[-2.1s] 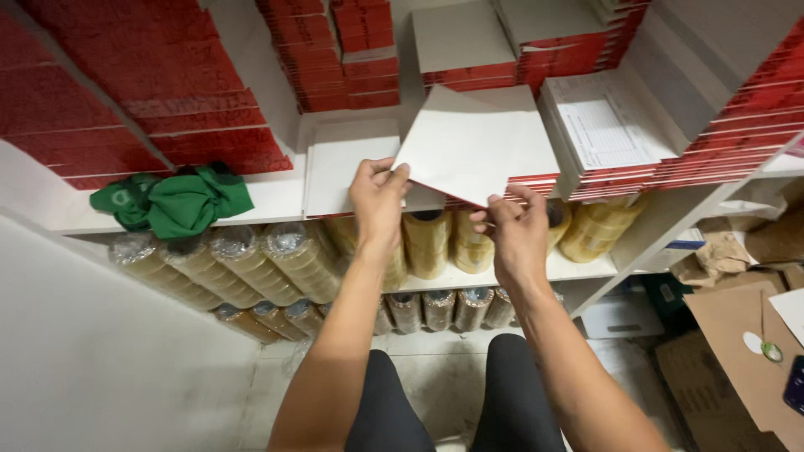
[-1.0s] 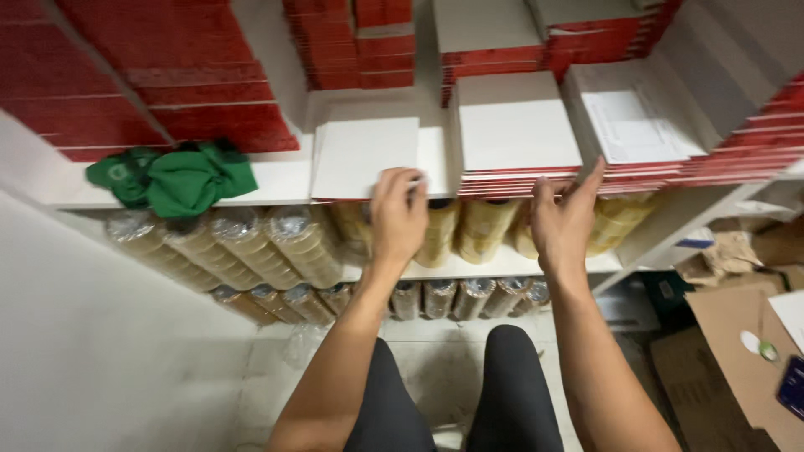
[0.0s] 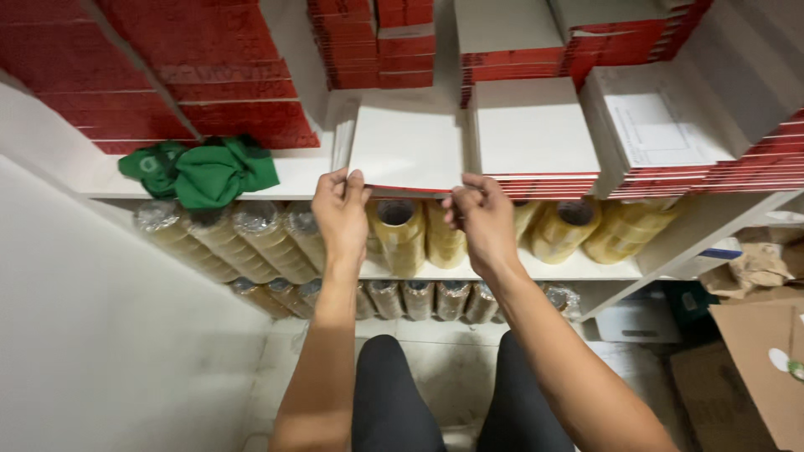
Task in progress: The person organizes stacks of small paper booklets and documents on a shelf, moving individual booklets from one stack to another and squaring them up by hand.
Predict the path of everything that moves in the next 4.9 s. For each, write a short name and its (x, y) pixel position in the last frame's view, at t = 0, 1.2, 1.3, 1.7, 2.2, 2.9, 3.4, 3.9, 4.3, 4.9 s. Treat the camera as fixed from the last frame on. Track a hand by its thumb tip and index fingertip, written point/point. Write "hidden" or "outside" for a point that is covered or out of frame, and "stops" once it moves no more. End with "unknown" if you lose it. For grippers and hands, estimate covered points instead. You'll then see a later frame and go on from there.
white booklet with red spine: (407, 142) (374, 146) (374, 146) (374, 146) hidden hidden hidden hidden hidden hidden
white booklet with red spine: (534, 127) (519, 134) (516, 136) (434, 140) (381, 158) (370, 157) (370, 157) hidden hidden hidden
printed form booklet with red spine: hidden hidden hidden (523, 139) (523, 139) (523, 154) (502, 153) (380, 149) (373, 148) (373, 148)
left hand: (359, 179)/(352, 175) (472, 154)/(463, 158) (465, 149)/(452, 149) (388, 175)/(374, 163) (394, 211)/(358, 182) (424, 214)/(417, 208) (447, 187)/(448, 178) (339, 190)/(342, 183) (339, 198)/(325, 183) (474, 179)/(465, 175)
right hand: (457, 196)/(464, 185) (546, 198)/(571, 187) (562, 196)/(560, 192) (489, 192)/(494, 193) (442, 202)/(437, 192) (566, 207)/(590, 202) (546, 215)/(565, 173) (428, 184)/(440, 157) (578, 198)/(604, 177) (577, 210)/(574, 208)

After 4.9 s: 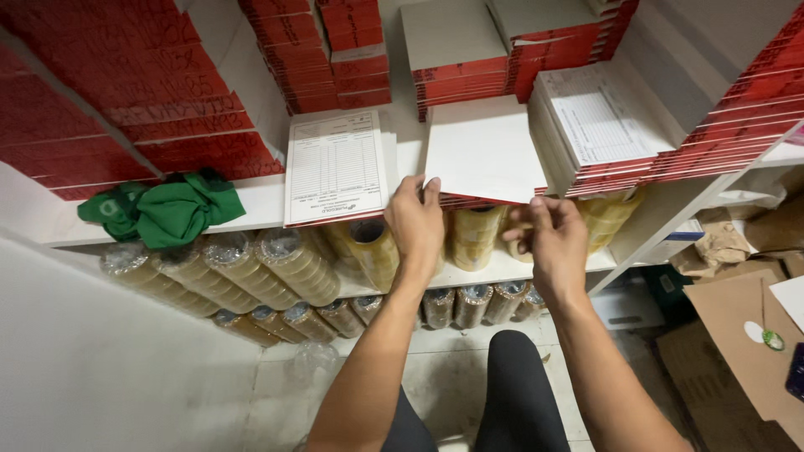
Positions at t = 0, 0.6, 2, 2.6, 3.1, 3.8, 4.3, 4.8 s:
white booklet with red spine: (482, 153) (336, 162) (317, 168) hidden hidden hidden hidden hidden
white booklet with red spine: hidden (482, 146) (418, 153) (318, 173) (318, 173) (318, 173) hidden hidden
white booklet with red spine: hidden hidden (470, 153) (470, 153) (480, 152) (348, 143) (319, 150) (319, 150)
left hand: (435, 189)/(427, 185) (295, 211)/(286, 205) (379, 216)/(365, 199) (360, 245)/(361, 237) (437, 202)/(438, 200) (320, 218)/(306, 210) (306, 219)/(254, 213) (447, 218)/(433, 207)
right hand: (535, 210)/(534, 208) (397, 198)/(400, 192) (478, 213)/(486, 206) (477, 201)/(505, 181) (532, 202)/(540, 190) (423, 190)/(428, 178) (422, 199)/(423, 180) (526, 211)/(542, 196)

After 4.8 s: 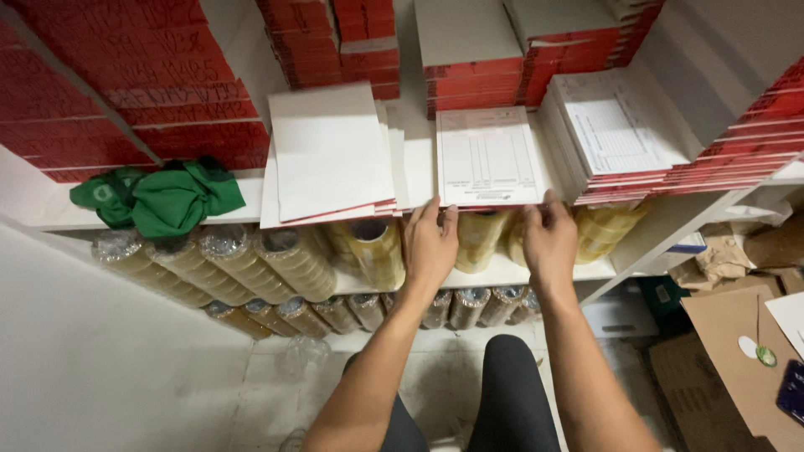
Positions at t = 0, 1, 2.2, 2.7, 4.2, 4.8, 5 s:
printed form booklet with red spine: (487, 157) (335, 157) (332, 164) hidden hidden hidden hidden
white booklet with red spine: hidden (486, 159) (493, 173) (342, 143) (337, 163) stops
white booklet with red spine: hidden hidden hidden (489, 160) (511, 28) (476, 49) (473, 39)
left hand: (453, 217)/(439, 205) (300, 211)/(288, 205) (452, 223)/(440, 218) (299, 203)/(280, 200) (212, 194)/(212, 196) (215, 199)/(219, 195) (216, 198)/(220, 194)
right hand: (533, 213)/(549, 198) (399, 182)/(406, 182) (547, 231)/(558, 229) (409, 182)/(418, 171) (512, 45)/(563, 10) (493, 91)/(508, 87) (479, 84)/(500, 82)

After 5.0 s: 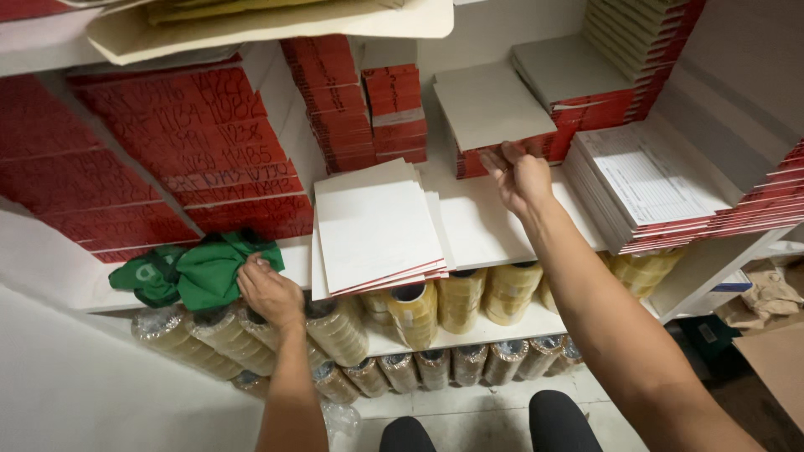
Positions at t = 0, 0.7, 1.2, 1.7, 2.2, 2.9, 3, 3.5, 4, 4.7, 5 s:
left hand: (259, 267)/(262, 263) (260, 266)/(263, 262) (258, 268)/(262, 262) (258, 267)/(261, 261) (260, 267)/(261, 260) (259, 259)/(256, 256) (268, 260)/(256, 255) (340, 292)/(317, 263) (347, 293)/(330, 269) (386, 303)/(369, 283) (364, 305)/(343, 271)
right hand: (503, 145)/(521, 140) (495, 127)/(485, 139) (487, 128)/(492, 135) (450, 137)/(453, 123) (452, 137)/(453, 122) (457, 252)/(451, 256) (449, 251)/(447, 253) (434, 257)/(435, 255) (438, 253)/(436, 255) (422, 249)/(425, 249) (426, 252)/(428, 251)

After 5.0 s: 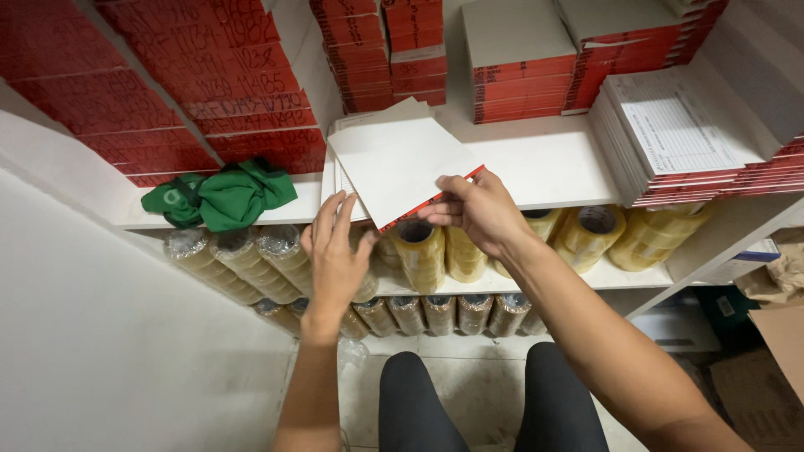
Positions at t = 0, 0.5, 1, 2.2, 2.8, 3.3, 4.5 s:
printed form booklet with red spine: hidden hidden (386, 167) (386, 167) (386, 167) (383, 161) (521, 38)
white booklet with red spine: (402, 167) (402, 165) (450, 75) (517, 20) (508, 24) (508, 24) hidden
left hand: (374, 239)/(356, 204) (366, 230)/(355, 210) (374, 232)/(357, 211) (374, 233)/(358, 215) (367, 230)/(355, 212) (361, 223)/(356, 211) (359, 231)/(349, 218)
right hand: (438, 190)/(441, 191) (445, 177)/(441, 186) (495, 117)/(495, 104) (536, 57)/(532, 66) (483, 141)/(480, 145) (428, 188)/(438, 224) (546, 65)/(541, 73)

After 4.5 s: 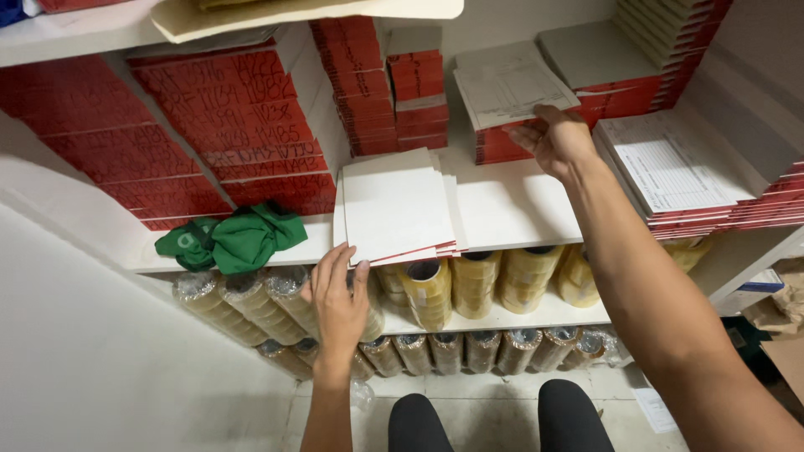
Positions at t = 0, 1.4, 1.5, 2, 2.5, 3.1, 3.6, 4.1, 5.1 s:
printed form booklet with red spine: (513, 88) (509, 72) (510, 71) (513, 73) stops
left hand: (367, 269)/(357, 256) (369, 283)/(360, 262) (368, 283)/(361, 263) (368, 283)/(361, 263) (368, 284)/(362, 264) (368, 287)/(359, 266) (367, 287)/(359, 270) (367, 288)/(361, 270) (490, 70)/(473, 73)
right hand: (537, 111)/(532, 118) (461, 119)/(462, 102) (461, 117)/(465, 100) (467, 114)/(471, 90) (468, 113)/(473, 101) (474, 105)/(466, 78) (462, 99)/(456, 102) (465, 77)/(455, 48) (542, 202)/(542, 194)

